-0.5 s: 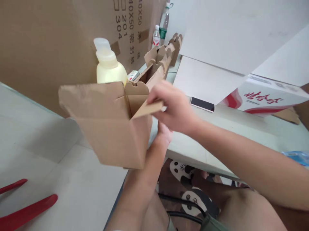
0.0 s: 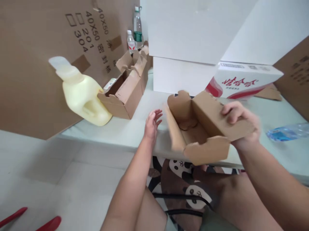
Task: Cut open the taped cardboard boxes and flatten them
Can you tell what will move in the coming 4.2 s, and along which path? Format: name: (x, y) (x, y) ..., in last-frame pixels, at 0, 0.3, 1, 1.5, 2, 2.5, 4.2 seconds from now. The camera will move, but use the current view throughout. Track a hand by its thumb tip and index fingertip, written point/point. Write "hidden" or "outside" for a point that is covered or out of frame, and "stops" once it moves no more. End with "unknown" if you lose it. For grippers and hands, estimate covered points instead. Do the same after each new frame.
small taped brown cardboard box: (199, 128) (206, 133) (211, 132) (206, 129) (192, 123) hidden (175, 113)
slim silver knife: (218, 122) (218, 122) (218, 122) (218, 122) (218, 122) (220, 132) (202, 125)
left hand: (154, 112)/(158, 111) (170, 109)/(169, 108) (175, 109)/(170, 112) (183, 113)/(181, 109) (170, 109)/(169, 107) unknown
right hand: (233, 123)/(234, 126) (241, 133)/(231, 133) (241, 156)/(239, 120) (248, 151)/(218, 135) (216, 131)/(204, 121) (221, 131)/(215, 127) (211, 130)/(215, 140)

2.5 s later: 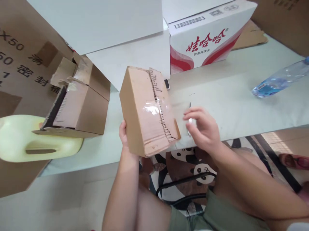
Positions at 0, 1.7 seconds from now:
slim silver knife: (191, 120) (172, 117)
right hand: (184, 123)/(179, 120) (179, 122)/(186, 132)

